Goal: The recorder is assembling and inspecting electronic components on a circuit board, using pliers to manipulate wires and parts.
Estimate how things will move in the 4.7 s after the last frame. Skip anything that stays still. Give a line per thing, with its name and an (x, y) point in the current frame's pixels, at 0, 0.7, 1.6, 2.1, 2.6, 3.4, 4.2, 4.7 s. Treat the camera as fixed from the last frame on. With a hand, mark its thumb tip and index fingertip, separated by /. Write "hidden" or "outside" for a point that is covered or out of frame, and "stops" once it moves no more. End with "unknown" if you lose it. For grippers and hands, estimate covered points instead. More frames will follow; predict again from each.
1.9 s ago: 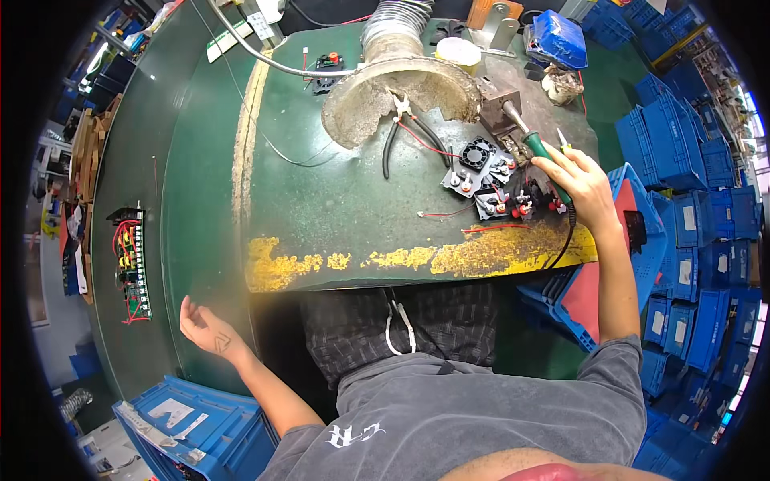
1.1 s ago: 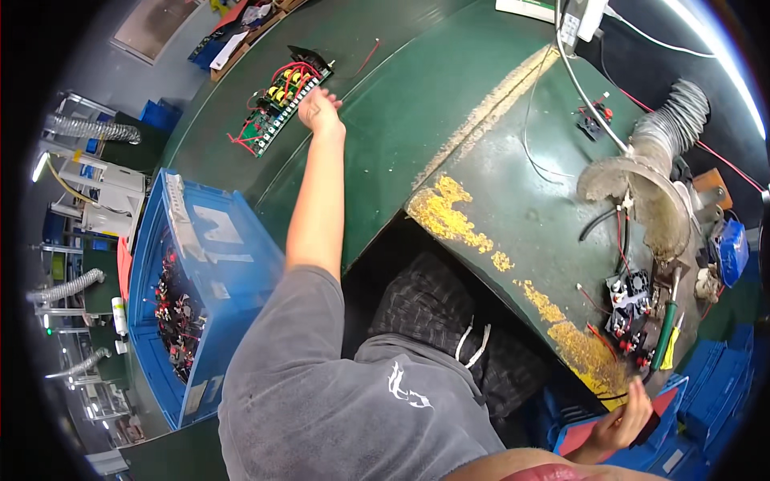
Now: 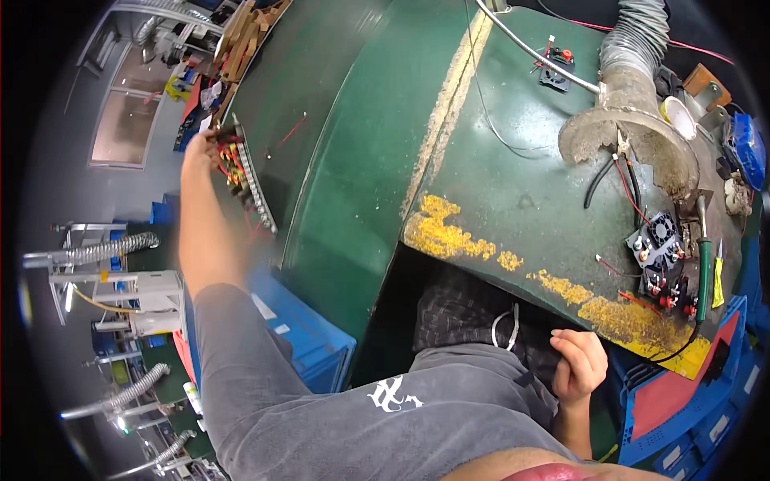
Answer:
green circuit board with red wires: (241, 174) (348, 160) (363, 201) (353, 195) (415, 181) (398, 191) stops
left hand: (203, 133)/(196, 144) (182, 57)/(194, 63) (203, 145)/(222, 116) (289, 155)/(301, 139) (328, 102)/(328, 103) (419, 279)/(424, 242) (441, 270)/(433, 218) (445, 268)/(431, 223)
right hand: (567, 351)/(562, 340) (444, 291)/(444, 228) (477, 185)/(472, 174) (451, 151)/(444, 142) (552, 265)/(539, 259) (589, 297)/(586, 289) (586, 297)/(582, 288) (586, 292)/(583, 283)

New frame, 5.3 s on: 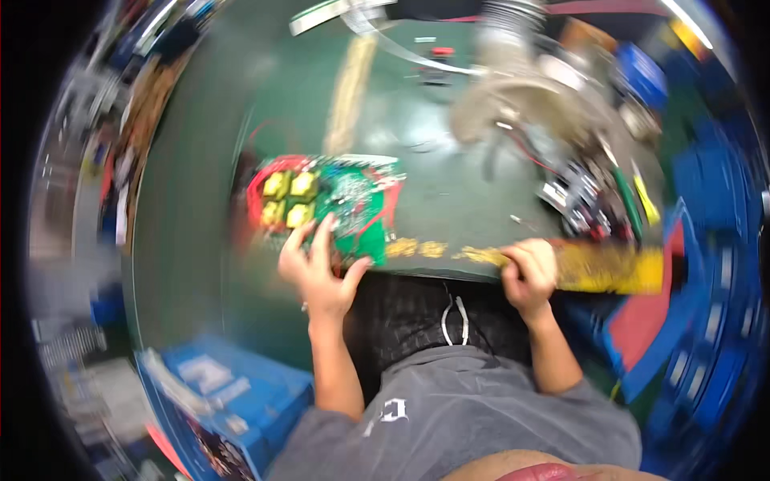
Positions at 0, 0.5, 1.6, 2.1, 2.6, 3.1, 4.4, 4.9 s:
green circuit board with red wires: (319, 202) (297, 203) (269, 204) (285, 201) (315, 204) (316, 213) stops
black slotted socket panel: hidden (708, 279) (682, 262) (699, 286) (563, 241) (471, 210) (452, 227) (447, 224)
left hand: (364, 258)/(323, 220) (354, 227)/(357, 206) (292, 234)/(293, 214) (316, 230)/(317, 215) (369, 221)/(382, 226) (394, 221)/(385, 240) (349, 251)/(372, 242) (398, 249)/(401, 239)
right hand: (511, 260)/(506, 251) (578, 348)/(578, 339) (679, 274)/(681, 270) (709, 343)/(710, 312) (631, 339)/(623, 249) (490, 312)/(531, 227) (499, 257)/(509, 254) (475, 248)/(493, 244)

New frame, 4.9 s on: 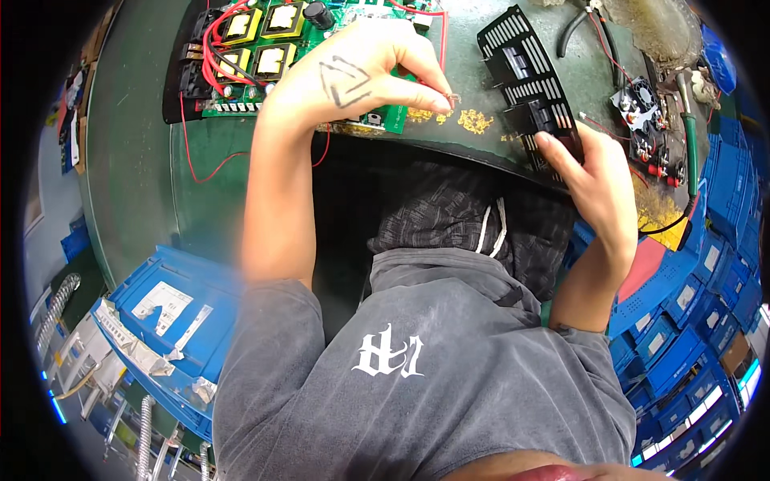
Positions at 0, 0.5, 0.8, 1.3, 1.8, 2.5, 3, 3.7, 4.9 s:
black slotted socket panel: (529, 94) (512, 72) (503, 75) (512, 78) (512, 75) (511, 64) (511, 73) (513, 73) (499, 67)
left hand: (437, 111)/(440, 99) (460, 99)/(449, 110) (455, 102)/(447, 103) (453, 105)/(442, 95) (455, 103)/(443, 89) (476, 100)/(453, 85) (408, 66)/(424, 57) (457, 51)/(451, 48) (459, 104)/(448, 114)
right hand: (540, 138)/(555, 139) (513, 95)/(510, 89) (512, 96)/(505, 87) (516, 98)/(512, 90) (514, 100)/(514, 85) (502, 99)/(504, 84) (505, 116)/(507, 101) (509, 118)/(509, 93) (480, 120)/(510, 45)

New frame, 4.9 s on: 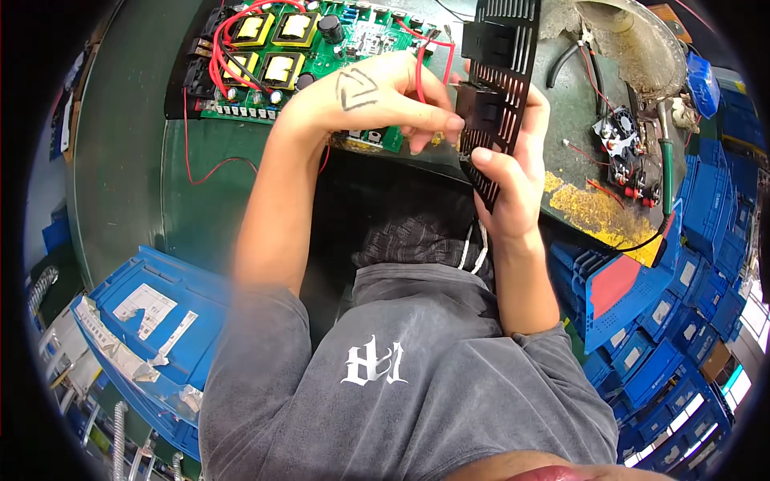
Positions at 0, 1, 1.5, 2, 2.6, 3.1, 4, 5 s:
black slotted socket panel: (497, 96) (514, 94) (500, 81) (510, 82) (501, 81) (484, 63) (484, 93) (493, 98)
left hand: (457, 127)/(444, 136) (469, 122)/(438, 135) (471, 121)/(438, 133) (473, 122)/(447, 136) (454, 119)/(455, 123) (412, 86)/(367, 35) (475, 126)/(455, 123) (467, 159)/(457, 153)
right hand: (476, 144)/(508, 75) (480, 146)/(524, 50) (471, 131)/(525, 43) (477, 146)/(526, 46) (494, 59)/(481, 52) (464, 7)/(436, 31) (477, 92)/(459, 58) (478, 141)/(493, 63)

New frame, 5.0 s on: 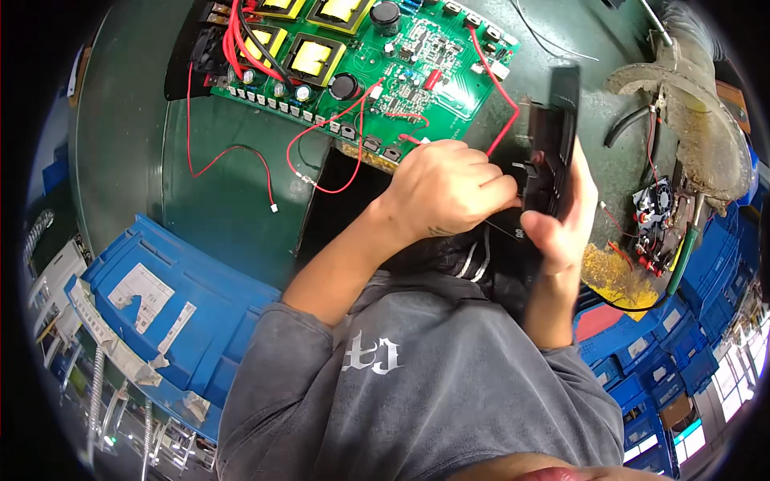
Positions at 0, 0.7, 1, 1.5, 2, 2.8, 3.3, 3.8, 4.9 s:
left hand: (501, 200)/(494, 194) (510, 203)/(498, 192) (512, 201)/(499, 189) (513, 194)/(504, 184) (510, 189)/(495, 183) (508, 173)/(498, 168) (509, 177)/(504, 169) (514, 154)/(513, 147) (501, 161)/(502, 157)
right hand: (524, 210)/(560, 106) (539, 214)/(551, 108) (544, 206)/(540, 110) (545, 200)/(532, 104) (544, 194)/(522, 111) (538, 179)/(542, 95) (539, 177)/(561, 87) (557, 143)/(558, 80) (534, 176)/(544, 67)

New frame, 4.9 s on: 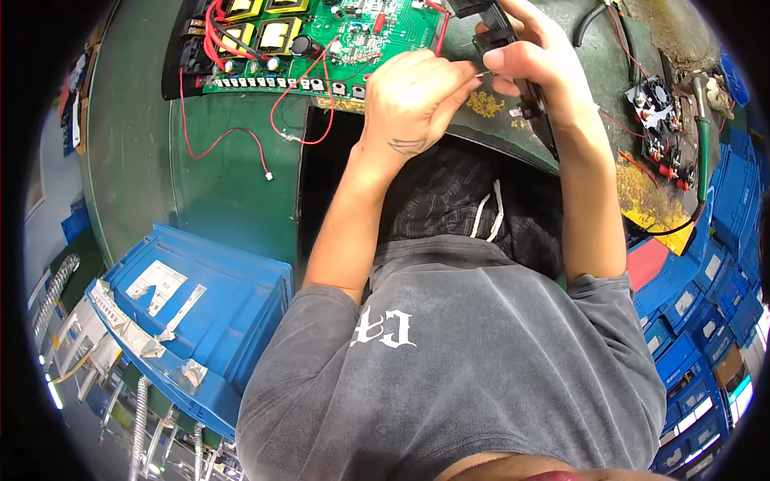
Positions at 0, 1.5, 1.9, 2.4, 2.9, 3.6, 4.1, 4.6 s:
black slotted socket panel: (515, 63) (475, 103) (482, 132) (500, 136) (507, 142) (513, 112) (519, 88) (509, 73)
left hand: (471, 80)/(469, 74) (454, 121)/(443, 109) (469, 109)/(439, 113) (473, 115)/(447, 124) (476, 117)/(449, 131) (479, 106)/(454, 111) (454, 109)/(443, 100) (476, 102)/(471, 87)
right hand: (486, 59)/outside (553, 110)/(469, 93) (531, 111)/(459, 107) (537, 122)/(472, 117) (535, 127)/(497, 145) (540, 87)/(480, 93) (529, 51)/(465, 73) (531, 35)/(480, 48)

